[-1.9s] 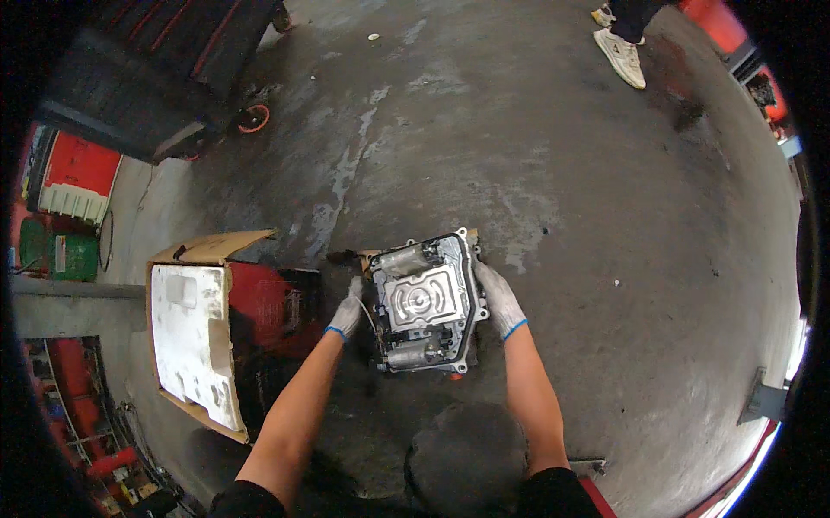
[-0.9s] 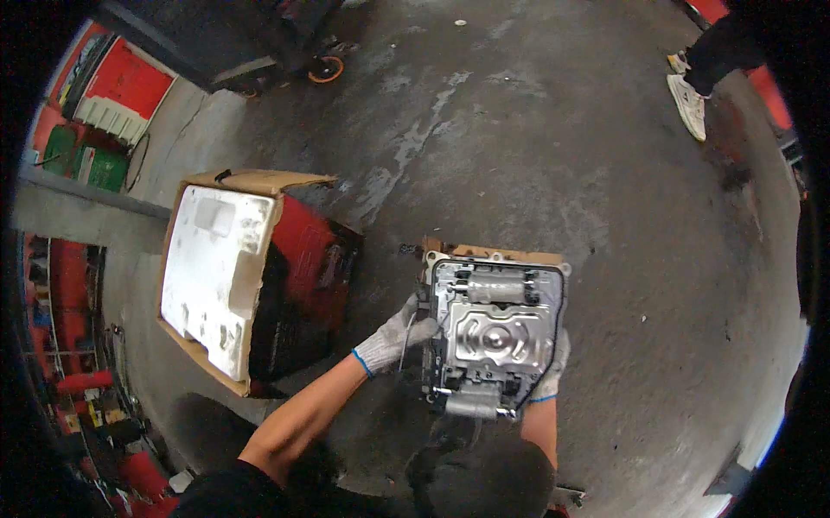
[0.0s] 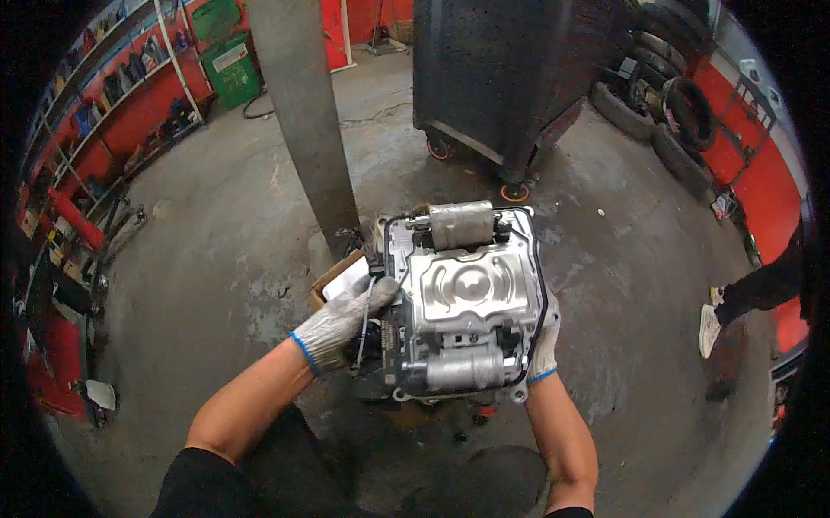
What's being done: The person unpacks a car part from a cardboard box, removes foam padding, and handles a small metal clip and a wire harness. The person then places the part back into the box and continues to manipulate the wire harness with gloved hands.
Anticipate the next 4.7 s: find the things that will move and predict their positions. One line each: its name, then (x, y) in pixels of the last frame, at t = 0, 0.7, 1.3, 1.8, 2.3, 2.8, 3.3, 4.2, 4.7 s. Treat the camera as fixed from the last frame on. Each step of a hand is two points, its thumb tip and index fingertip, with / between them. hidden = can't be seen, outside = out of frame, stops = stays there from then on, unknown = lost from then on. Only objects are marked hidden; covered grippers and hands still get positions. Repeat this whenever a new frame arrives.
silver and black transmission valve body: (463, 298) (492, 318) (441, 289) stops
thin bent metal wire: (366, 317) (345, 354) (320, 207) (384, 224) (205, 336) (194, 391) (217, 388) (223, 384) (238, 372)
left hand: (394, 280)/(397, 278) (366, 307)/(369, 314) (314, 179)/(350, 162) (310, 195)/(342, 178) (194, 331)/(182, 310) (170, 397)/(182, 381) (193, 394)/(207, 380) (170, 334)/(183, 325) (202, 351)/(224, 341)
right hand: (534, 286)/(516, 275) (547, 280)/(533, 280) (493, 226)/(504, 193) (457, 225)/(439, 236) (232, 328)/(221, 334) (210, 400)/(212, 397) (237, 400)/(237, 412) (284, 450)/(281, 457) (260, 421)/(255, 406)

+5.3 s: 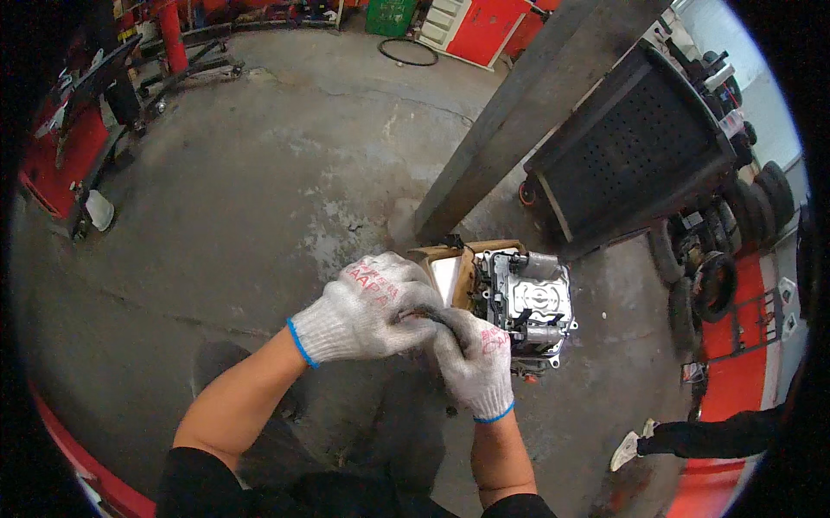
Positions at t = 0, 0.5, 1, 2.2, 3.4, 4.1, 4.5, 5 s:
thin bent metal wire: (427, 315) (449, 335) (484, 340) (489, 349) (492, 353) (497, 349) (492, 350) (498, 346)
left hand: (428, 326)/(430, 306) (432, 328)/(438, 322) (470, 354)/(472, 335) (475, 353)/(472, 347) (482, 362)/(489, 345) (485, 359)/(487, 338) (480, 364)/(482, 345) (486, 360)/(484, 344)
right hand: (436, 330)/(436, 316) (458, 344)/(460, 333) (487, 352)/(484, 338) (503, 357)/(501, 343) (495, 365)/(499, 356) (511, 356)/(507, 341) (495, 362)/(498, 344) (499, 355)/(501, 345)

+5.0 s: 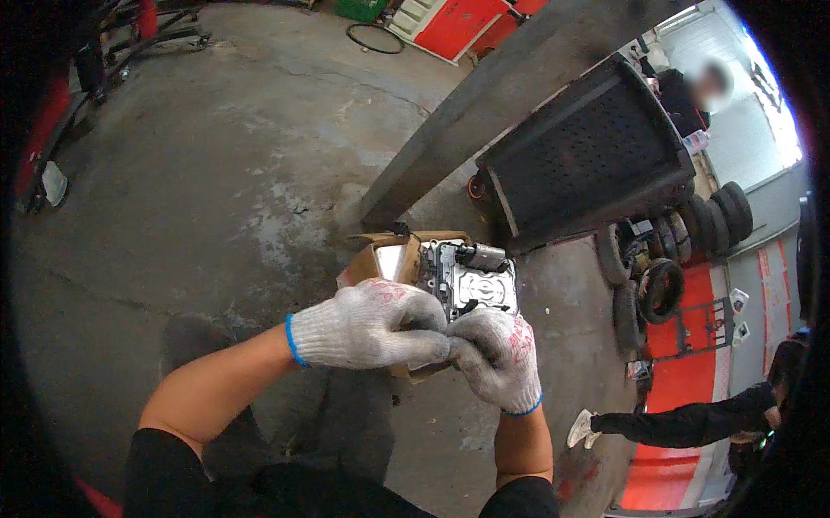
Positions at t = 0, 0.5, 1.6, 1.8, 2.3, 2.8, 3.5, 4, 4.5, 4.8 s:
thin bent metal wire: (449, 335) (449, 328) (446, 338) (451, 336) (444, 333) (434, 339) (263, 325) (274, 339) (223, 336) (227, 337)
left hand: (437, 349)/(434, 333) (421, 335)/(419, 334) (436, 354)/(429, 346) (424, 345)/(421, 338) (434, 353)/(432, 342) (417, 329)/(423, 331) (247, 341)/(256, 314) (255, 347)/(255, 326) (211, 345)/(208, 323) (215, 354)/(216, 323)
right hand: (449, 345)/(451, 335) (484, 327)/(477, 330) (448, 340)/(443, 342) (481, 330)/(471, 335) (446, 339)/(439, 342) (450, 331)/(444, 338) (286, 327)/(279, 318) (290, 355)/(294, 340) (228, 348)/(229, 331) (227, 349)/(228, 329)

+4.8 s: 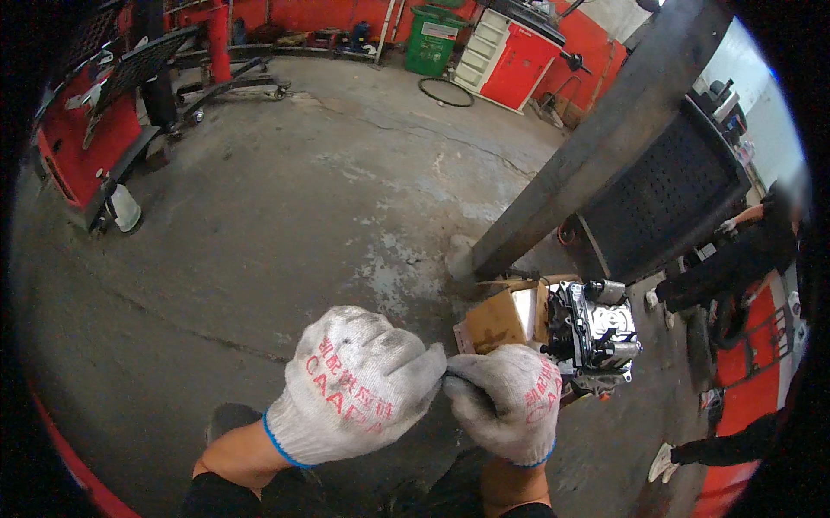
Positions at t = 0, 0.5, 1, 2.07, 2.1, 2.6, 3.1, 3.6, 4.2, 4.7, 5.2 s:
thin bent metal wire: (446, 372) (459, 379) (460, 374) (458, 373) (459, 374) (456, 370) (468, 341) (470, 316) (433, 295) (394, 273) (413, 286)
left hand: (418, 394)/(439, 357) (438, 407)/(450, 370) (438, 372)/(450, 358) (442, 395)/(447, 366) (443, 396)/(444, 368) (440, 380)/(444, 364) (437, 333)/(443, 332) (430, 354)/(452, 346) (407, 266)/(450, 263) (346, 237)/(400, 222) (408, 282)/(429, 285)
right hand: (444, 385)/(452, 363) (449, 391)/(457, 369) (466, 387)/(474, 366) (460, 385)/(464, 364) (460, 387)/(463, 365) (463, 383)/(464, 364) (506, 340)/(500, 332) (549, 279)/(536, 276) (487, 295)/(479, 282) (419, 331)/(412, 327) (424, 322)/(406, 327)

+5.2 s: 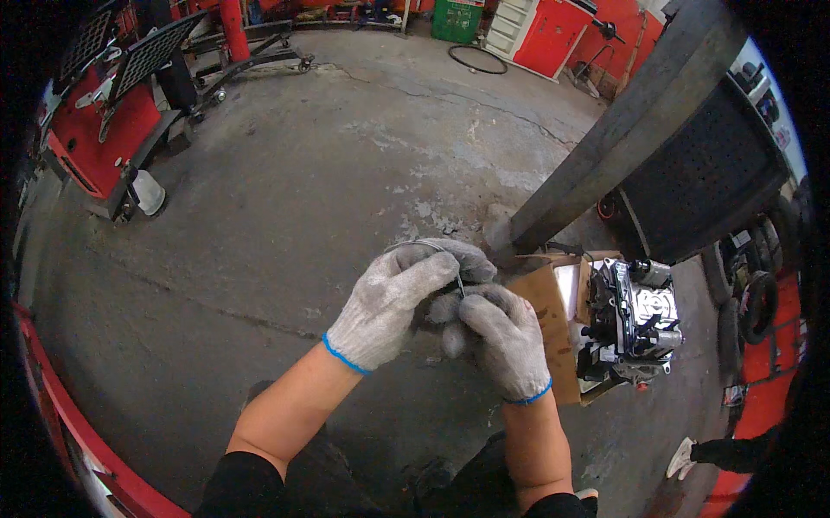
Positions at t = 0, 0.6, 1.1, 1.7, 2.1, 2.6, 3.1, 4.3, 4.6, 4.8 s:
thin bent metal wire: (451, 262) (429, 244) (432, 260) (463, 268) (451, 267) (470, 285) (454, 283) (469, 284) stops
left hand: (446, 258)/(470, 260) (427, 239)/(447, 238) (425, 234)/(436, 234) (458, 281)/(469, 275) (453, 269)/(463, 271) (460, 279)/(470, 278) (426, 257)/(447, 255) (444, 268)/(461, 263) (442, 265)/(452, 261) (457, 276)/(465, 269)
right hand: (463, 302)/(442, 308) (468, 322)/(445, 312) (452, 317)/(447, 305) (468, 310)/(461, 312) (468, 298)/(484, 285) (465, 302)/(480, 295) (497, 299)/(503, 294) (482, 307)/(495, 305) (466, 303)/(485, 289) (466, 296)/(486, 289)

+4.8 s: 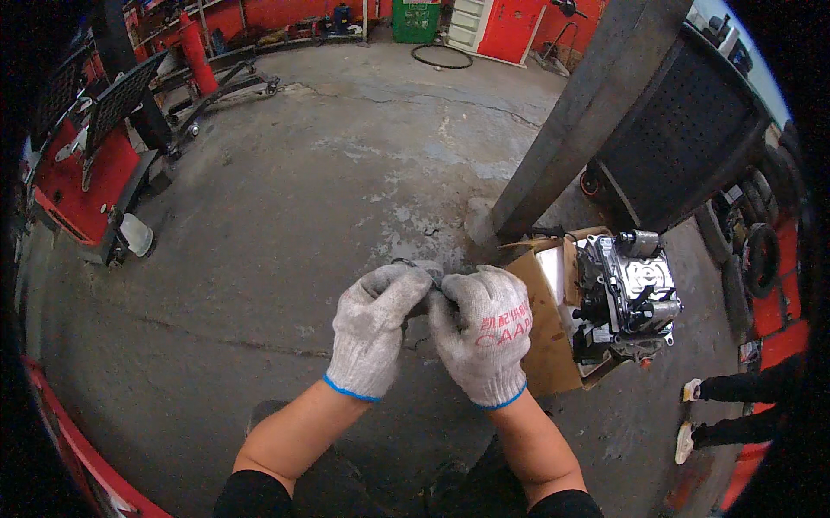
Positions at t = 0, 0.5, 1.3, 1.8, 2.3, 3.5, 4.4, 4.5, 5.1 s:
thin bent metal wire: (431, 278) (429, 279) (421, 278) (441, 272) (440, 292) (443, 307) (371, 287) (374, 296) (432, 308)
left hand: (416, 277)/(426, 270) (405, 271)/(419, 267) (390, 261)/(406, 255) (431, 292)/(443, 265) (453, 323)/(462, 280) (426, 315)/(430, 300) (362, 298)/(361, 284) (367, 305)/(369, 291) (417, 329)/(420, 312)
right hand: (430, 297)/(448, 287) (443, 303)/(452, 299) (430, 306)/(440, 281) (452, 300)/(453, 296) (469, 289)/(463, 290) (460, 323)/(463, 295) (380, 307)/(378, 278) (385, 323)/(380, 293) (441, 339)/(437, 299)

